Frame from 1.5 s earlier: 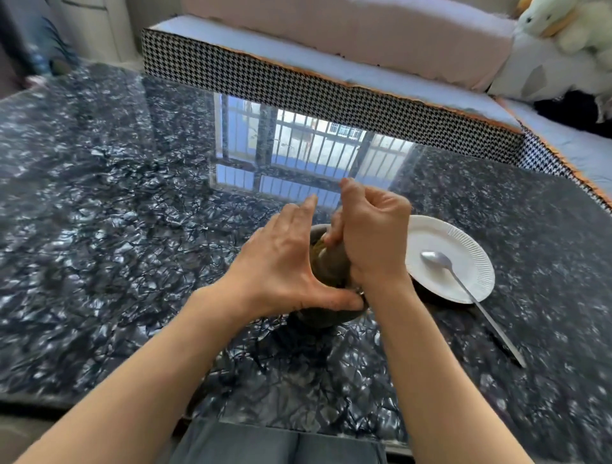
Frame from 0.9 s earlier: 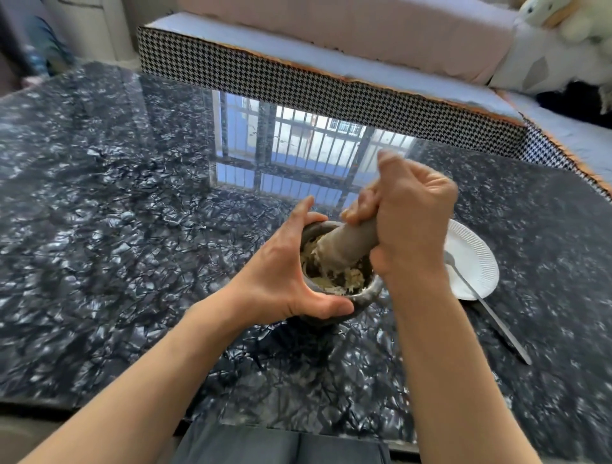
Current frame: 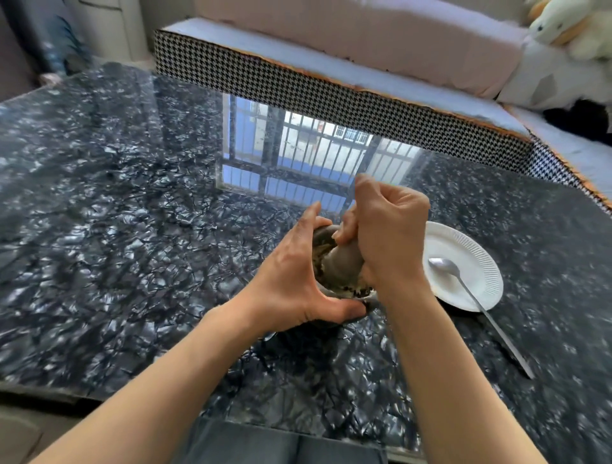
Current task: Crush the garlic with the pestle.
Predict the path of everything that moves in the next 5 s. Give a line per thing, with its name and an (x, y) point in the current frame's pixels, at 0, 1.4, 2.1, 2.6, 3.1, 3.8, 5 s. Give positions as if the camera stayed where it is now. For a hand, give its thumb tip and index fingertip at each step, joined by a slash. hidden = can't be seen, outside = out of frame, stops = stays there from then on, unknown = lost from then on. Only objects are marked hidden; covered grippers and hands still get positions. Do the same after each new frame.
stone pestle: (348, 256) (338, 251) (340, 266) (363, 242) (341, 262) (353, 252) (348, 246)
right hand: (358, 174)/(353, 221) (355, 172)/(353, 212) (326, 184)/(334, 228) (362, 151)/(363, 201) (343, 181)/(338, 229) (357, 167)/(355, 210) (373, 168)/(361, 217)

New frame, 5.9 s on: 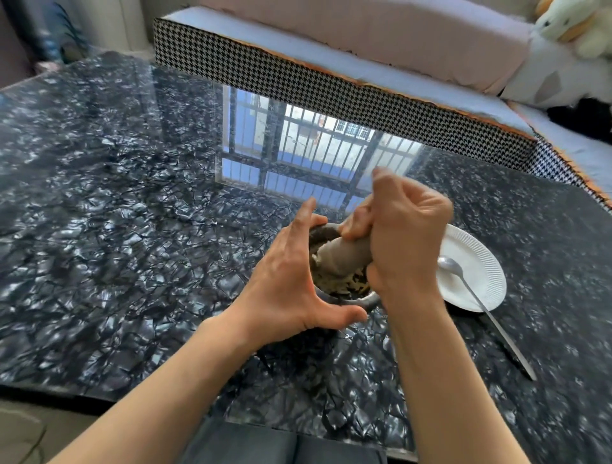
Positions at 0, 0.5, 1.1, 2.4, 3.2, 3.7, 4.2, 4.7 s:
stone pestle: (351, 253) (335, 255) (339, 264) (346, 263) (360, 240) (348, 261) (349, 259) (348, 264)
left hand: (368, 318)/(318, 193) (367, 317)/(315, 193) (369, 318)/(317, 198) (372, 317)/(326, 199) (379, 321)/(324, 199) (376, 321)/(325, 201) (390, 325)/(323, 197) (363, 327)/(321, 218)
right hand: (372, 171)/(363, 215) (346, 177)/(340, 220) (345, 170)/(343, 225) (329, 181)/(337, 232) (356, 148)/(365, 192) (350, 179)/(354, 227) (371, 172)/(365, 225) (356, 183)/(360, 230)

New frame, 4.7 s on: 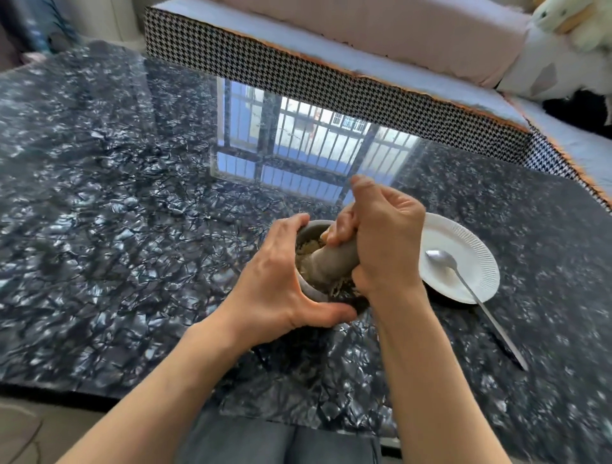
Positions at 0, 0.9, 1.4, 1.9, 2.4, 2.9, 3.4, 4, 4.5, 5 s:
stone pestle: (341, 257) (327, 252) (351, 240) (335, 257) (335, 252) (354, 243) (322, 253) (328, 252) (346, 244) (329, 248)
left hand: (356, 320)/(315, 212) (361, 319)/(317, 213) (361, 318)/(316, 212) (358, 316)/(319, 213) (361, 314)/(321, 214) (357, 313)/(316, 210) (356, 310)/(318, 210) (352, 308)/(316, 210) (356, 306)/(316, 211) (358, 309)/(317, 209)
right hand: (350, 176)/(353, 222) (340, 168)/(332, 220) (365, 152)/(356, 209) (331, 173)/(334, 224) (351, 163)/(349, 214) (378, 159)/(371, 206) (331, 167)/(323, 226) (336, 170)/(341, 207) (355, 158)/(350, 215) (334, 168)/(330, 226)

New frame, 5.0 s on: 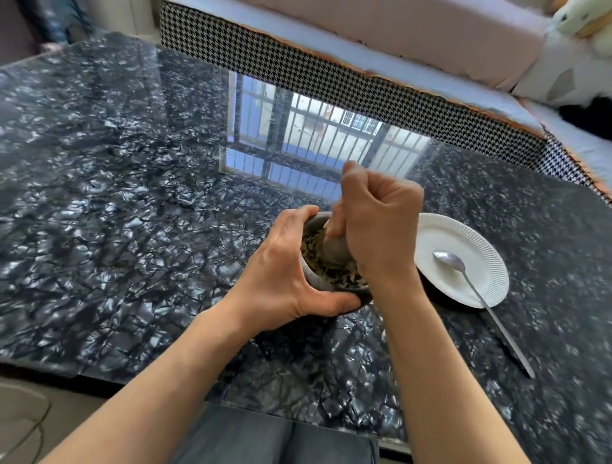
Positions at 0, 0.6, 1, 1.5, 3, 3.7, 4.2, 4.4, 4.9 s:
stone pestle: (338, 244) (334, 251) (343, 258) (370, 237) (338, 263) (340, 250) (336, 257) (344, 237) (352, 254)
left hand: (364, 307)/(327, 204) (358, 312)/(325, 216) (363, 317)/(320, 205) (349, 323)/(311, 201) (363, 327)/(313, 205) (360, 322)/(324, 211) stops
right hand: (346, 163)/(340, 221) (360, 168)/(353, 217) (365, 173)/(366, 214) (387, 142)/(399, 185) (352, 169)/(343, 224) (359, 163)/(352, 211) (345, 171)/(340, 222) (367, 152)/(356, 204) (365, 159)/(360, 215)

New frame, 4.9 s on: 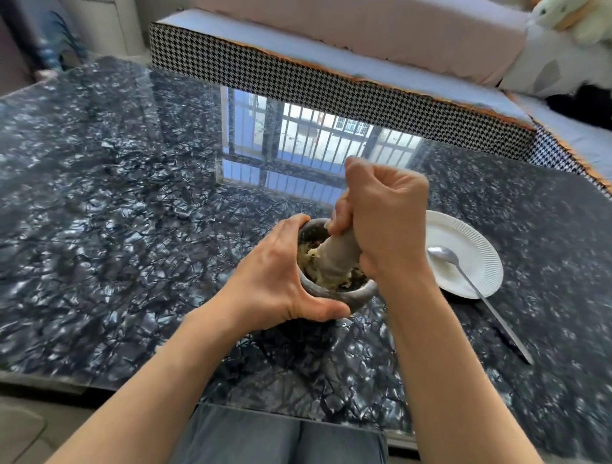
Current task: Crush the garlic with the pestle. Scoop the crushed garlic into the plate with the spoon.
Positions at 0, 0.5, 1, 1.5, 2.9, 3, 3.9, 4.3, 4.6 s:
stone pestle: (341, 252) (333, 257) (336, 251) (346, 245) (363, 263) (370, 265) (375, 263) (353, 237) (339, 212)
metal spoon: (478, 292) (478, 292) (478, 292) (478, 292) (478, 292) (478, 292) (428, 295) (418, 293) (414, 277)
white paper plate: (456, 255) (456, 255) (456, 255) (456, 255) (456, 255) (456, 255) (455, 277) (431, 290) (431, 290)
left hand: (351, 316)/(314, 214) (353, 315)/(314, 211) (356, 316)/(314, 211) (358, 315)/(317, 208) (387, 293)/(379, 240) (395, 293)/(385, 246) (392, 289)/(391, 242) (373, 236)/(355, 200) (343, 201)/(333, 175)
right hand: (348, 161)/(345, 214) (327, 171)/(324, 223) (346, 164)/(340, 215) (357, 161)/(353, 208) (433, 216)/(393, 181) (418, 233)/(418, 215) (428, 299)/(432, 292) (422, 308)/(425, 285) (417, 294)/(421, 275)

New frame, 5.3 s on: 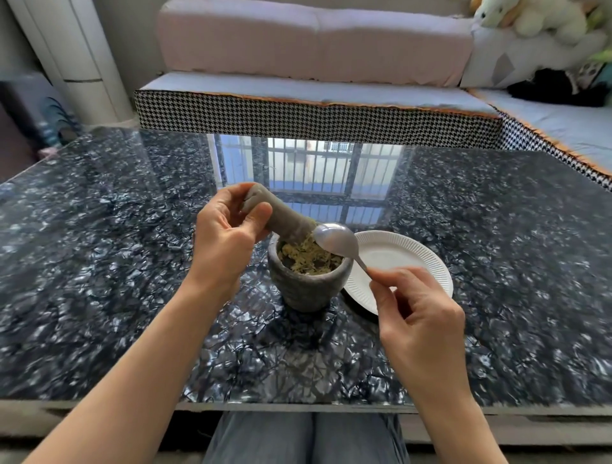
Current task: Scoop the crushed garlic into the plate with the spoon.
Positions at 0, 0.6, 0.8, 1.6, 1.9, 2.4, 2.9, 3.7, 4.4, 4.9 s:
stone pestle: (279, 214) (276, 219) (276, 222) (273, 223) (272, 225) (275, 227) (271, 222) (277, 225) (267, 237) (277, 236)
metal spoon: (366, 270) (357, 283) (354, 271) (352, 279) (352, 276) (351, 276) (340, 265) (351, 272) (344, 271) (345, 250)
left hand: (267, 204)/(262, 182) (260, 197)/(255, 188) (259, 196)/(254, 192) (253, 190)/(247, 206) (252, 193)/(255, 219) (269, 195)/(255, 225) (270, 193)/(258, 223) (283, 213)/(270, 222) (263, 208)/(266, 228) (280, 222)/(272, 229)
right hand: (370, 283)/(364, 271) (358, 292)/(353, 280) (361, 283)/(355, 271) (356, 293)/(353, 280) (358, 290)/(352, 277) (355, 289)/(351, 276) (343, 280)/(341, 263) (356, 287)/(353, 270) (348, 286)/(346, 270) (348, 265)/(346, 250)

